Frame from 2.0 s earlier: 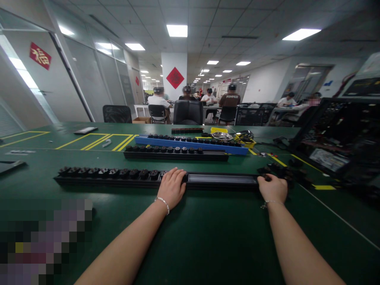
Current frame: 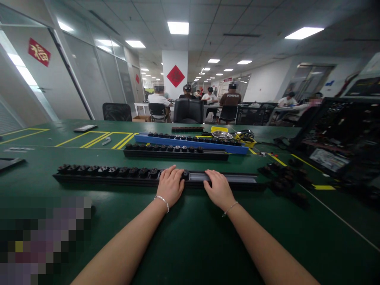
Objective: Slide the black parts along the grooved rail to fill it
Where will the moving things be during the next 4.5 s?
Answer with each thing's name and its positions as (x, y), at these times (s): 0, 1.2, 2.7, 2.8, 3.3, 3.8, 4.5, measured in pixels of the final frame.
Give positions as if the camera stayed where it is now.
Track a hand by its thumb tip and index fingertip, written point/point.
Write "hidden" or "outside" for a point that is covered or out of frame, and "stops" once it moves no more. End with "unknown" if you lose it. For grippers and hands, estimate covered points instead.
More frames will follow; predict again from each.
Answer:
small black plastic part: (186, 174) (191, 175) (203, 175) (203, 175) (207, 175) (211, 176) (216, 176)
left hand: (182, 180)/(184, 172) (184, 184)/(189, 173) (185, 186)/(190, 180) stops
right hand: (206, 181)/(205, 172) (203, 191)/(196, 180) (207, 185)/(205, 181) (207, 185)/(206, 181) (209, 180)/(211, 182) (210, 178)/(215, 181) (214, 177)/(216, 174)

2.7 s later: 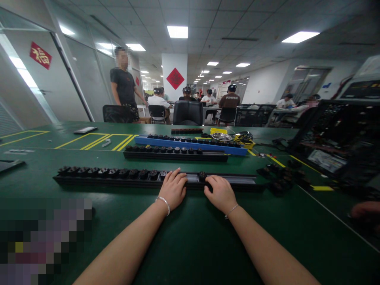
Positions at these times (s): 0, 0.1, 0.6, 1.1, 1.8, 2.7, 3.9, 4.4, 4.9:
small black plastic part: (202, 177) (202, 176) (206, 176) (210, 177) (215, 177) (222, 178) (230, 178) (234, 177) (237, 177)
right hand: (207, 186)/(205, 182) (207, 186)/(205, 182) (208, 181)/(210, 183) (209, 179)/(214, 182) (213, 178)/(215, 176) (219, 178)/(222, 176) (227, 178)/(230, 176) (230, 178)/(234, 176) (233, 178)/(237, 176)

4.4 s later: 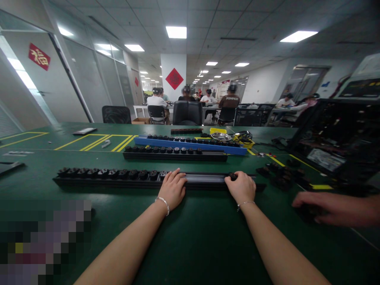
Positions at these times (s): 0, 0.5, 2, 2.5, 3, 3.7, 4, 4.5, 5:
small black plastic part: (233, 177) (236, 177) (244, 177) (246, 177) (249, 176) (251, 177) (253, 177) (256, 177) (258, 177)
right hand: (230, 177)/(234, 175) (232, 177)/(237, 176) (239, 176)/(244, 176) (241, 176)/(246, 176) (244, 176)/(248, 176) (246, 176)/(251, 175) (248, 176)/(253, 176) (249, 176)/(256, 175) (251, 176)/(257, 175)

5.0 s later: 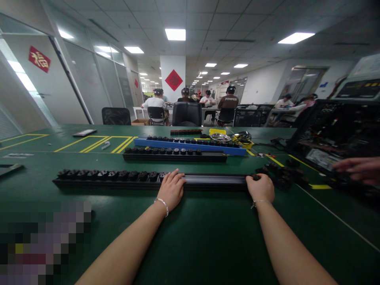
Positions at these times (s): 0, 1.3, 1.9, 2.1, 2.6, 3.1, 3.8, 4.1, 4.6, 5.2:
small black plastic part: (256, 177) (265, 178) (274, 182) hidden hidden hidden hidden hidden hidden hidden
small black plastic part with pale markings: hidden hidden hidden hidden (173, 175) (173, 175) (177, 176) (178, 176) (179, 176) (181, 177)
left hand: (182, 186)/(187, 182) (182, 186)/(186, 183) (182, 187)/(186, 182) (181, 184)/(184, 176) (175, 179)/(173, 173) (175, 179)/(172, 174) (178, 179)/(175, 174) stops
right hand: (250, 176)/(256, 175) (257, 177)/(263, 176) (265, 181)/(271, 182) (266, 184)/(270, 185) (262, 177)/(266, 171) (222, 179)/(220, 174) stops

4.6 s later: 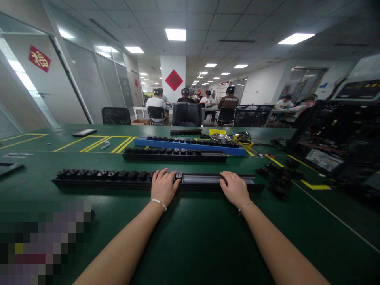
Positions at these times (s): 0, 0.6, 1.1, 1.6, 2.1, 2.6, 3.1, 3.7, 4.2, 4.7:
small black plastic part with pale markings: (179, 176) (181, 176) (182, 177) (184, 177) (185, 176) (188, 177) (189, 176) (192, 177) stops
left hand: (179, 179)/(176, 174) (178, 179)/(178, 174) (178, 180)/(178, 179) (179, 181)/(180, 182) (180, 182)/(182, 181) (182, 184)/(184, 182) (183, 186)/(186, 182) (182, 188)/(187, 180) (182, 190)/(189, 181) (183, 191)/(189, 180)

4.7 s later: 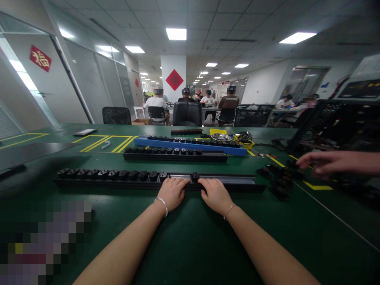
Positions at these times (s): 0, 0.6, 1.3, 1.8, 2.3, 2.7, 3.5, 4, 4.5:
small black plastic part with pale markings: (195, 177) (196, 176) (199, 177) (202, 177) (205, 177) (208, 177) (212, 177) (217, 178) (219, 178)
right hand: (203, 190)/(198, 183) (205, 189)/(199, 182) (207, 187)/(202, 184) (208, 186)/(205, 184) (210, 184)/(208, 185) (209, 181)/(212, 185) (211, 179)/(212, 176) (215, 179)/(216, 176) (218, 179)/(219, 175)

